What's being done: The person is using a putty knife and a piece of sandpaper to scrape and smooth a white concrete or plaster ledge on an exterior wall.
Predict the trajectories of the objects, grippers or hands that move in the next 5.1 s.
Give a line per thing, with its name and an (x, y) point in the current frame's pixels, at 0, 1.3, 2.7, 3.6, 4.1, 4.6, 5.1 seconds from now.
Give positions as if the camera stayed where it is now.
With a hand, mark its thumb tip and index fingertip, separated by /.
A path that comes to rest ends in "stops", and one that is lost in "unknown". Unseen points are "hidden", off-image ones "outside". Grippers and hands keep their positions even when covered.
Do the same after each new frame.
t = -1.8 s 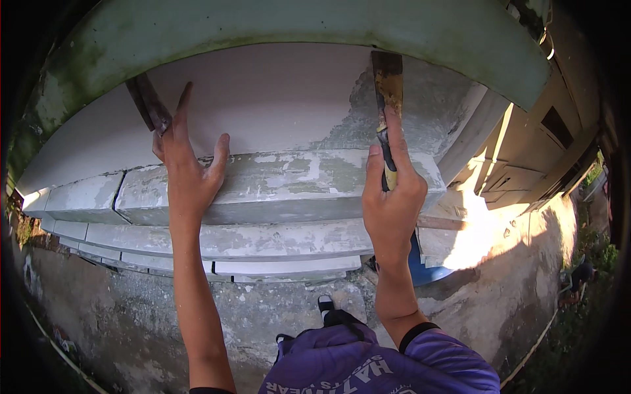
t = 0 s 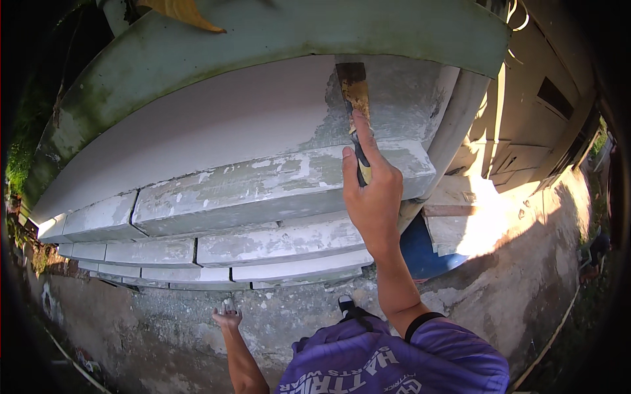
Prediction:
putty knife with black and yellow handle: (358, 118) (372, 107) (371, 112) (372, 111) (372, 112) (368, 110) (368, 124)
folded piece of sandpaper: (228, 308) (220, 171) (261, 242) stops
left hand: (211, 302)/(223, 290) (238, 199)/(238, 186) (271, 257)/(269, 245) stops
right hand: (347, 154)/(357, 114) (370, 141)/(373, 102) (363, 139)/(373, 99) (364, 141)/(374, 105) (363, 139)/(373, 104) (360, 141)/(369, 102) (364, 156)/(373, 111)

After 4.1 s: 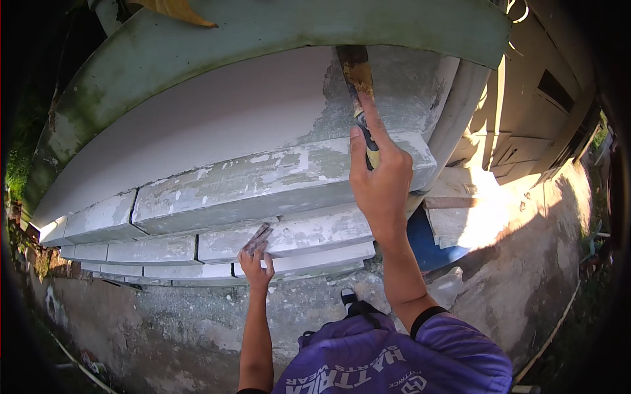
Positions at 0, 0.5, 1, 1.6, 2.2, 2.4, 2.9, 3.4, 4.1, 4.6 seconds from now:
putty knife with black and yellow handle: (363, 102) (360, 101) (360, 115) (357, 111) (377, 118) (363, 100) (363, 99) (358, 103) (359, 105) (377, 96)
right hand: (354, 131)/(364, 94) (352, 133)/(360, 92) (356, 148)/(364, 102) (348, 134)/(357, 102) (376, 153)/(379, 104) (357, 129)/(359, 91) (356, 123)/(361, 93) (350, 129)/(356, 102) (350, 128)/(358, 103) (361, 116)/(374, 96)

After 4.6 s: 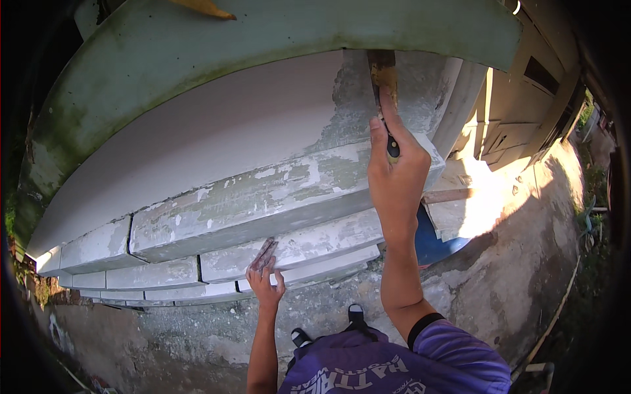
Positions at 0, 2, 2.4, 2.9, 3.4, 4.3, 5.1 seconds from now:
putty knife with black and yellow handle: (385, 99) (373, 96) (365, 102) (373, 88) (369, 98) (372, 95) (373, 88)
right hand: (371, 122)/(382, 100) (362, 116)/(371, 90) (356, 126)/(365, 105) (361, 115)/(370, 87) (359, 125)/(368, 98) (360, 121)/(367, 90) (358, 112)/(371, 84)

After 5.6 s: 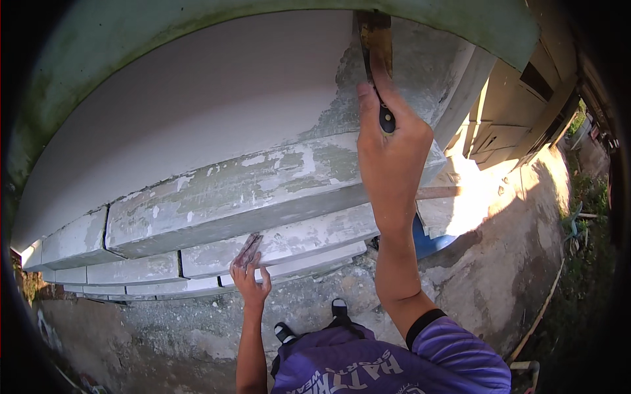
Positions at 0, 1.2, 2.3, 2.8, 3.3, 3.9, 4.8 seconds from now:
putty knife with black and yellow handle: (379, 69) (400, 84) (384, 69) (378, 69) (379, 76) (370, 94) (375, 96)
right hand: (361, 94)/(372, 67) (390, 99)/(401, 75) (364, 93)/(379, 66) (361, 95)/(374, 66) (363, 101)/(372, 70) (359, 120)/(369, 87) (360, 125)/(371, 92)

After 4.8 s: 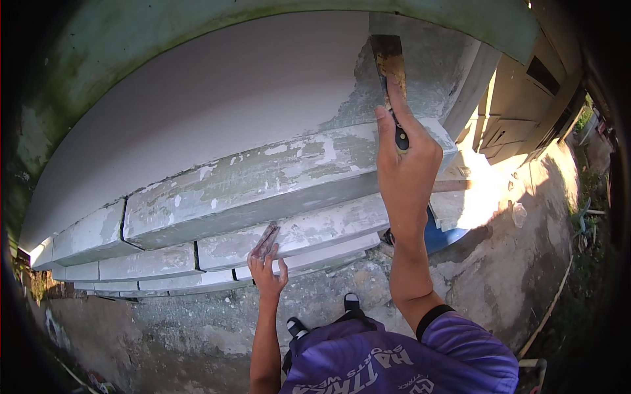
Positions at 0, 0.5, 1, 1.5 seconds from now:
putty knife with black and yellow handle: (392, 89) (393, 98) (397, 65) (395, 64)
right hand: (379, 116)/(388, 85) (382, 119)/(392, 89) (383, 91)/(395, 63) (380, 90)/(390, 64)

